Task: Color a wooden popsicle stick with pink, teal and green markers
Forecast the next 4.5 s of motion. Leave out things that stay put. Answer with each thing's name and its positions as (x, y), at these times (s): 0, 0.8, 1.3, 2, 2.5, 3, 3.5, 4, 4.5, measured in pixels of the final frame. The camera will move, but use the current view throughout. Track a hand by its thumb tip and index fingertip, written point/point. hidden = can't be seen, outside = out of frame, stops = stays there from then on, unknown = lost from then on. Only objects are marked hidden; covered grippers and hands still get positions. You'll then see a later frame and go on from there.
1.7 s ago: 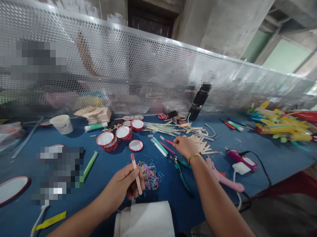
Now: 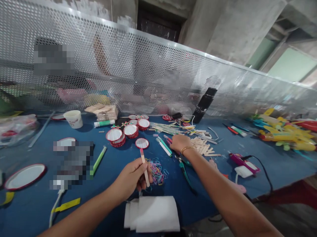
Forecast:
teal marker: (165, 144) (165, 144) (165, 144) (165, 144) (165, 144) (165, 144) (170, 142) (166, 154) (161, 158)
right hand: (170, 144)/(172, 140) (158, 133)/(158, 129) (166, 135)/(165, 132) (163, 135)/(163, 132) (165, 138)/(165, 134) unknown

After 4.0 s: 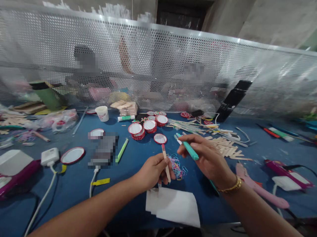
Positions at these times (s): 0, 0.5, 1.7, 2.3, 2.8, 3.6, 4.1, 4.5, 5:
wooden popsicle stick with pink tip: (166, 163) (164, 160) (163, 155) stops
teal marker: (188, 147) (182, 151) (179, 162) (177, 160) (178, 159) (177, 161) (178, 160) (177, 160) (178, 158)
right hand: (190, 143)/(180, 140) (185, 147)/(174, 142) (172, 156)/(174, 158) (171, 155)/(173, 158) (171, 154)/(173, 155) (170, 155)/(171, 157) (171, 154)/(173, 156) (171, 155)/(172, 156) (172, 153)/(174, 155)

